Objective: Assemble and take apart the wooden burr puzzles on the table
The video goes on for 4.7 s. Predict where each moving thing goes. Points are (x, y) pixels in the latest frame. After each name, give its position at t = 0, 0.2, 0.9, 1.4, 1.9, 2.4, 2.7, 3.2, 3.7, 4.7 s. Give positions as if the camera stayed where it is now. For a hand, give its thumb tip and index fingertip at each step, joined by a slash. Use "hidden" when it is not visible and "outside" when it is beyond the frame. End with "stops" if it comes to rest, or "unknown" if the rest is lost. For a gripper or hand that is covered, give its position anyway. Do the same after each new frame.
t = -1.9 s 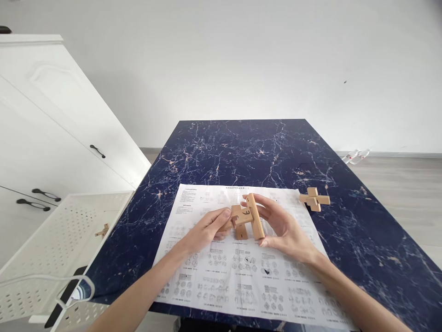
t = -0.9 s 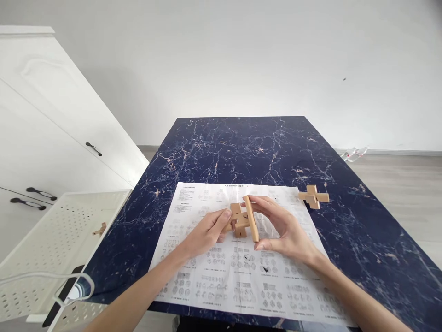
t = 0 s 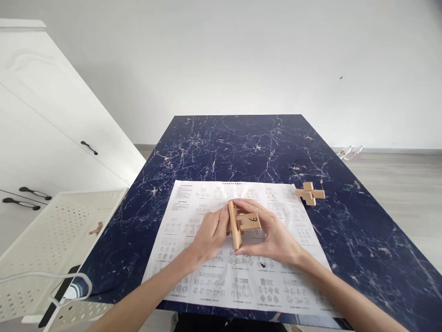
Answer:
large wooden puzzle piece with side notch, marked 3: (247, 222) (246, 220) (227, 196) (220, 185) (225, 189) (218, 188) (216, 204) (223, 209) (227, 218) (232, 227)
large slotted wooden puzzle piece, marked 2: (235, 225) (236, 223) (219, 203) (217, 191) (224, 197) (222, 197) (225, 205) (229, 209) (241, 213) (237, 231)
large notched wooden puzzle piece, marked 1: hidden hidden (236, 217) (236, 214) (234, 213) (260, 189) (247, 204) (241, 210) (235, 215) (230, 221)
left hand: (233, 206)/(240, 227) (232, 206)/(240, 227) (216, 193)/(218, 212) (218, 193)/(220, 204) (225, 201)/(225, 208) (229, 204)/(220, 187) (232, 209)/(226, 201) (233, 210)/(233, 208) (242, 234)/(242, 204) (218, 216)/(245, 214)
right hand: (234, 254)/(231, 201) (234, 252)/(232, 200) (235, 237)/(235, 195) (236, 228)/(235, 206) (245, 215)/(244, 219) (261, 199)/(263, 209) (251, 217)/(251, 229) (243, 222)/(244, 236) (239, 226)/(241, 242) (230, 237)/(240, 253)

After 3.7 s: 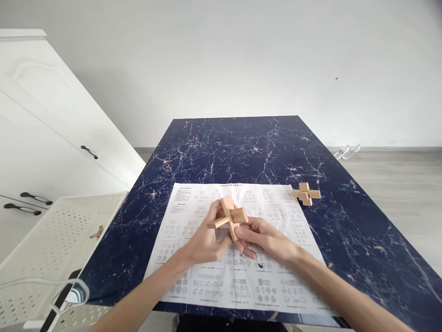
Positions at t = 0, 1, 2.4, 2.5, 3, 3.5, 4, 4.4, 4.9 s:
large wooden puzzle piece with side notch, marked 3: (222, 221) (227, 229) (331, 217) (330, 216) (328, 222) stops
large slotted wooden puzzle piece, marked 2: (237, 216) (232, 234) (325, 213) (324, 212) (320, 220) stops
large notched wooden puzzle piece, marked 1: (231, 218) (225, 224) (327, 217) (326, 216) (324, 223) stops
left hand: (239, 236)/(239, 206) (214, 219)/(241, 217) (227, 212)/(230, 214) (228, 213)/(230, 214) (195, 211)/(197, 205) (184, 207)/(185, 196) stops
right hand: (235, 228)/(237, 244) (227, 239)/(238, 255) (321, 224)/(322, 236) (320, 226)/(325, 240) (283, 239)/(290, 252) (276, 234)/(282, 244) stops

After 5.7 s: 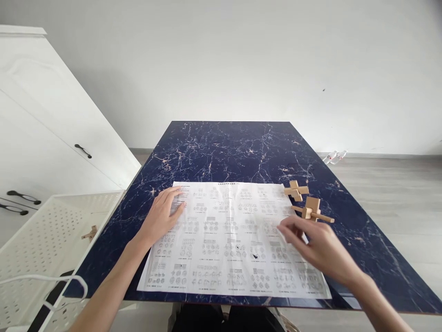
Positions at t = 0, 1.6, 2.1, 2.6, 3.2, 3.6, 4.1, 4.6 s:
small pale wooden puzzle locking piece: (296, 191) (229, 207) (227, 209) (225, 211) (225, 209) (226, 208) (226, 208) (205, 187)
small pale notched wooden puzzle piece: (296, 191) (228, 207) (226, 208) (225, 211) (226, 204) (225, 204) (226, 204) (236, 196)
small pale wooden puzzle crossbar: (296, 191) (231, 207) (228, 208) (229, 213) (227, 211) (227, 210) (226, 210) (235, 200)
left hand: (184, 203)/(184, 194) (230, 209)/(238, 198) (226, 204)/(235, 203) unknown
right hand: (282, 226)/(282, 234) (245, 202)/(239, 199) (235, 213)/(233, 206) (236, 217)/(229, 212) (233, 209)/(241, 223) (233, 208)/(243, 225) (233, 215)/(234, 219) (241, 203)/(249, 217)

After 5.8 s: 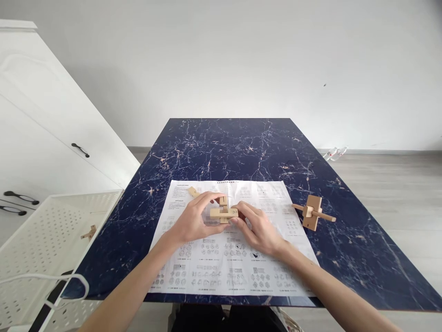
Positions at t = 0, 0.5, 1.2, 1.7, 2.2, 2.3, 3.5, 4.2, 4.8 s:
large wooden puzzle piece with side notch, marked 3: (315, 213) (315, 213) (315, 213) (315, 213) (315, 213) (315, 213) (315, 213) (307, 205) (218, 208)
large slotted wooden puzzle piece, marked 2: (308, 211) (308, 211) (308, 211) (308, 211) (308, 211) (308, 211) (308, 211) (303, 201) (216, 205)
large notched wooden puzzle piece, marked 1: (311, 213) (311, 213) (311, 213) (311, 213) (311, 213) (311, 213) (311, 213) (306, 207) (217, 214)
small pale wooden puzzle locking piece: (193, 193) (193, 193) (193, 193) (194, 196) hidden hidden (176, 192) stops
small pale notched wooden puzzle piece: (224, 209) (223, 220) (187, 199) (191, 204) (192, 204) (190, 204) (170, 200) stops
small pale wooden puzzle crossbar: (224, 213) (238, 213) (226, 200) (210, 201) (206, 202) (206, 202) (180, 191) stops
left hand: (230, 226)/(227, 197) (228, 238)/(228, 215) (196, 206)/(184, 193) (201, 209)/(198, 187) (203, 213)/(200, 191) (212, 215)/(208, 189) (209, 206)/(213, 200) (216, 210)/(219, 208) (228, 231)/(224, 196)
right hand: (233, 217)/(231, 220) (242, 217)/(235, 210) (235, 206)/(227, 194) (227, 222)/(215, 205) (225, 232)/(210, 214) (226, 230)/(211, 214) (258, 214)/(248, 207) (319, 212)/(315, 210) (226, 210)/(224, 212)

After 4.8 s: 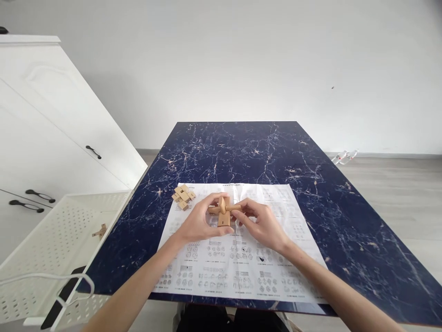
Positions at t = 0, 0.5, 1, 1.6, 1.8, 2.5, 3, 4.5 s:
large wooden puzzle piece with side notch, marked 3: (225, 209) (227, 208) (226, 207) (228, 209) (228, 212) (230, 217) (231, 218) (227, 219)
large slotted wooden puzzle piece, marked 2: (223, 206) (225, 205) (226, 205) (220, 206) (224, 210) (228, 214) stops
large notched wooden puzzle piece, marked 1: (224, 215) (225, 214) (223, 208) (226, 214) (227, 218) (231, 221) (232, 222) (189, 194)
left hand: (235, 232)/(231, 197) (235, 230)/(232, 197) (225, 224)/(229, 190) (233, 232)/(231, 194) (235, 236)/(235, 198) (240, 241)/(239, 204) (241, 244)/(241, 204) (201, 206)/(184, 179)
right hand: (233, 211)/(231, 213) (237, 212)/(235, 214) (236, 212)/(235, 223) (232, 218)/(230, 211) (237, 216)/(234, 213) (240, 218)/(237, 221) (243, 220)/(240, 222) (240, 222)/(243, 226)

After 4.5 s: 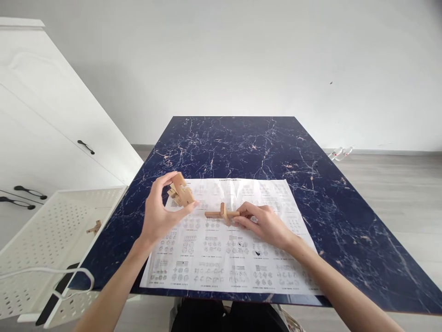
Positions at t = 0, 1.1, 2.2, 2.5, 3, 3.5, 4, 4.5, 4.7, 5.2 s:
large wooden puzzle piece with side notch, marked 3: (222, 215) (229, 209) (228, 203) (226, 206) (224, 216) (157, 206) (157, 210) stops
large slotted wooden puzzle piece, marked 2: (224, 211) (227, 211) (157, 216) stops
large notched wooden puzzle piece, marked 1: (183, 190) (168, 208) stops
left hand: (196, 202)/(178, 174) (235, 229)/(236, 191) (166, 224)/(153, 202) (172, 223)/(154, 192) (210, 219)/(209, 225) (163, 209)/(151, 205) (215, 209)/(209, 209) (227, 206)/(224, 208) stops
right hand: (235, 218)/(239, 222) (234, 210)/(238, 216) (241, 203)/(247, 211) (239, 205)/(244, 213) (235, 215)/(234, 218) (235, 214)/(233, 216) (241, 202)/(241, 212) (242, 199)/(247, 213) stops

